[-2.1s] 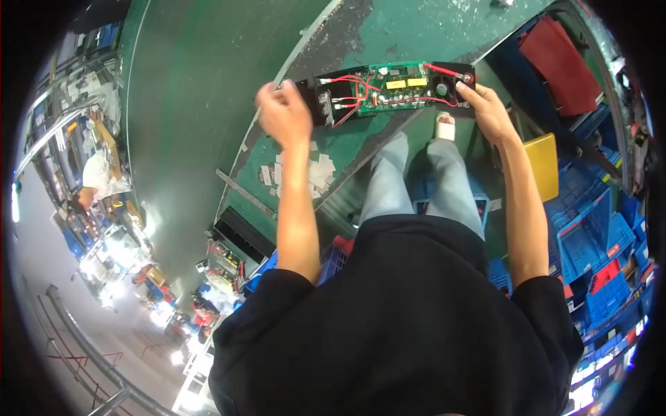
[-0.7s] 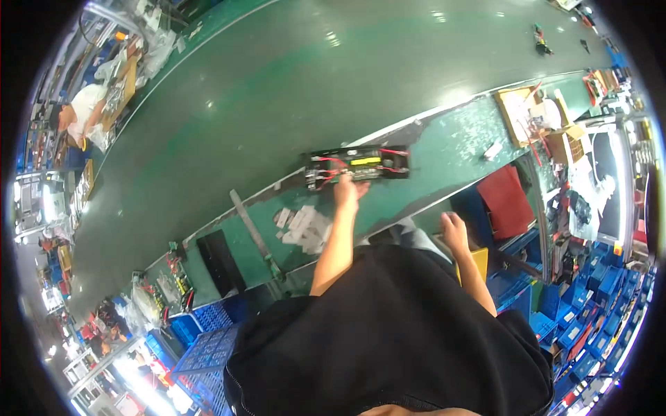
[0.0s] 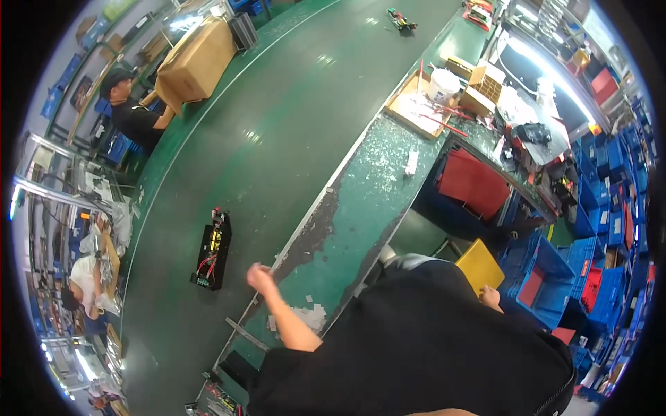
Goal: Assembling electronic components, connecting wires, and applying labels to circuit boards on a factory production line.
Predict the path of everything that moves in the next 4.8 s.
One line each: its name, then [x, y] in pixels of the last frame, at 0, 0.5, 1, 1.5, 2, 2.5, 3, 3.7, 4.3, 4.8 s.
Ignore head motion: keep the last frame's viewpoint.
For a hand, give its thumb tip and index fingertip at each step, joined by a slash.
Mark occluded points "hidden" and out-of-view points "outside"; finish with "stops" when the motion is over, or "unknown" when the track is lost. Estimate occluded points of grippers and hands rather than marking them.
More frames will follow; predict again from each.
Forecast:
green circuit board with fan and end panels: [402, 22] [402, 22] [407, 34] [406, 29] [356, 177] [371, 241] stops
left hand: [259, 264]/[263, 267] [291, 262]/[296, 267] [369, 351]/[360, 356] [384, 322]/[382, 328] [333, 251]/[344, 243] [376, 253]/[347, 252] [379, 243]/[350, 231] stops
right hand: [485, 287]/[482, 292] [444, 136]/[445, 143] [412, 38]/[412, 43] [412, 34]/[412, 34] [380, 136]/[379, 143] [378, 205]/[368, 189] [382, 237]/[359, 220] [381, 237]/[361, 222] [385, 230]/[361, 221] [384, 229]/[361, 221]

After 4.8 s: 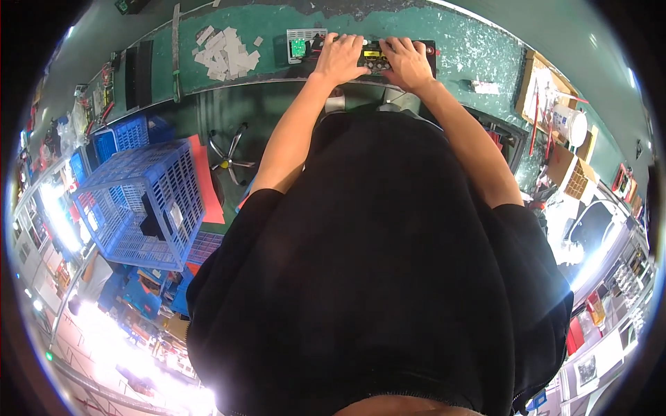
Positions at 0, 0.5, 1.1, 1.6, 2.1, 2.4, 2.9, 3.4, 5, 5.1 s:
left hand: [368, 70]/[362, 38] [367, 69]/[360, 36] [349, 73]/[347, 39] [351, 74]/[352, 40] [349, 74]/[351, 44] [348, 73]/[350, 41] [341, 74]/[330, 40] [364, 97]/[361, 96] [371, 91]/[373, 92] [371, 91]/[374, 91]
right hand: [388, 71]/[384, 40] [395, 68]/[384, 40] [385, 77]/[386, 38] [368, 78]/[364, 38] [358, 72]/[357, 42] [360, 71]/[359, 39] [374, 73]/[394, 38] [402, 89]/[401, 95] [382, 92]/[379, 85] [381, 91]/[379, 85]

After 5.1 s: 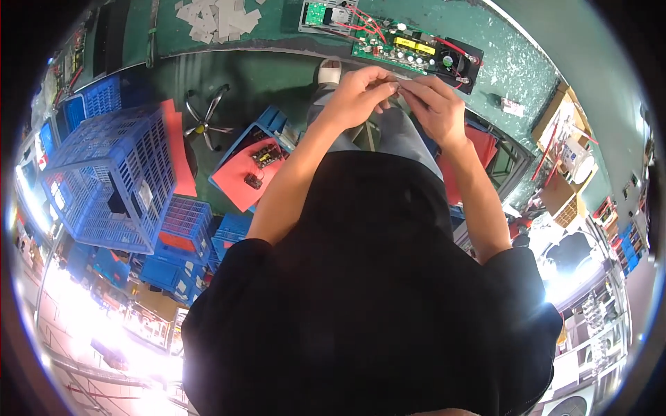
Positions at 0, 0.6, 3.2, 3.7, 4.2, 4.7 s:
white and pink glue tube: [511, 106] [511, 106] [509, 78] [544, 121] [497, 89] [458, 55]
left hand: [395, 85]/[396, 84] [365, 53]/[359, 52] [329, 78]/[328, 80] [375, 62]/[365, 60] [345, 58]/[342, 60] [377, 57]/[363, 52]
right hand: [409, 90]/[409, 82] [393, 57]/[401, 58] [493, 62]/[486, 65] [516, 67]/[514, 46] [462, 64]/[459, 55] [453, 56]/[444, 44]

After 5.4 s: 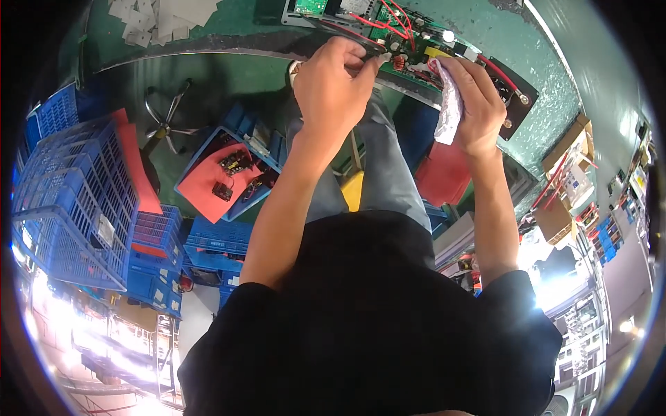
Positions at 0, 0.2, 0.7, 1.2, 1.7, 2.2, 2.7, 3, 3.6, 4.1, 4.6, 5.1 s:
green circuit board with fan and end panels: [420, 48] [420, 48] [420, 48] [420, 48] [420, 48] [420, 48] [420, 48] [420, 48] [420, 48] [420, 48] [439, 49] [396, 23]
white and pink glue tube: [448, 101] [448, 102] [441, 104] [444, 105] [464, 102] [452, 103] [451, 105] [437, 102] [494, 109] [538, 126] stops
left hand: [382, 59]/[358, 53] [380, 63]/[361, 57] [380, 61]/[363, 59] [381, 60]/[363, 53] [426, 93]/[374, 49] [423, 86]/[368, 47] [421, 85]/[367, 48] [420, 84]/[368, 47] [422, 85]/[364, 47] [300, 84]/[293, 72] [437, 90]/[470, 73] [449, 34]/[456, 34]
right hand: [448, 79]/[447, 55] [448, 79]/[447, 56] [444, 81]/[445, 60] [448, 79]/[449, 60] [456, 73]/[464, 58] [450, 77]/[458, 58] [452, 77]/[460, 60] [443, 76]/[446, 58] [484, 71]/[484, 65] [528, 114]/[521, 115] [534, 174]/[528, 168] [539, 168]/[531, 167]

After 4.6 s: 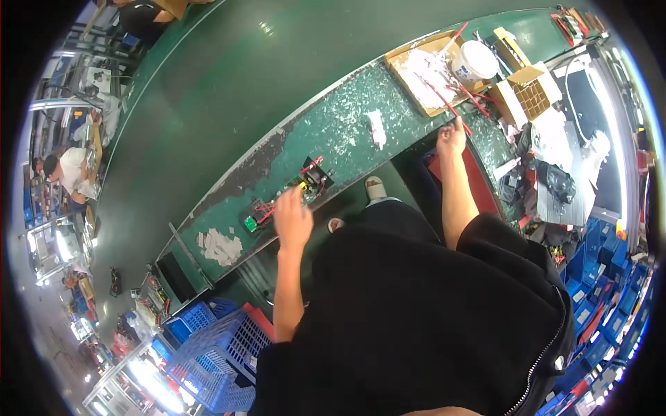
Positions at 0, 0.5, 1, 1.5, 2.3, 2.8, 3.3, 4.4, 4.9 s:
green circuit board with fan and end panels: [291, 196] [290, 194] [272, 191] [274, 187] [282, 187] [282, 184] hidden [282, 183] [282, 183]
red-handled brush: [447, 105] [454, 92] [453, 83] [449, 87] [294, 150] [281, 149] [280, 150] [287, 152] [294, 152]
left hand: [307, 205]/[302, 188] [306, 170]/[308, 166] [266, 166]/[257, 152] [251, 168]/[235, 161] [265, 170]/[236, 163] [263, 170]/[238, 162] unknown
right hand: [462, 115]/[457, 119] [467, 102]/[463, 112] [451, 91]/[451, 89] [456, 87]/[456, 89] [348, 157]/[348, 156] [335, 153]/[335, 151] [334, 152]/[335, 150] [340, 154]/[341, 151] [348, 155]/[348, 151]

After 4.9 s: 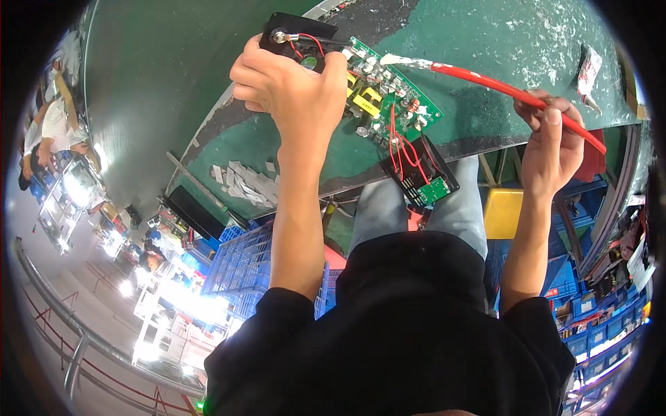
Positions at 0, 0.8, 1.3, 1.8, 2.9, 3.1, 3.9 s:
green circuit board with fan and end panels: [382, 97] [382, 97] [382, 97] [383, 98] [422, 73] [365, 90] [365, 90]
red-handled brush: [504, 88] [507, 97] [515, 101] [511, 107] hidden hidden hidden
black metal casing: [195, 213] [195, 213] [195, 213] [195, 213] [195, 213] [195, 213] [197, 197]
left hand: [331, 59]/[262, 43] [330, 58]/[265, 42] [330, 58]/[264, 44] [329, 57]/[263, 42] [362, 43]/[309, 33] [304, 186]/[302, 183] [213, 191]/[207, 193]
right hand: [554, 111]/[548, 96] [559, 117]/[552, 101] [569, 125]/[563, 109] [557, 124]/[551, 110] unknown

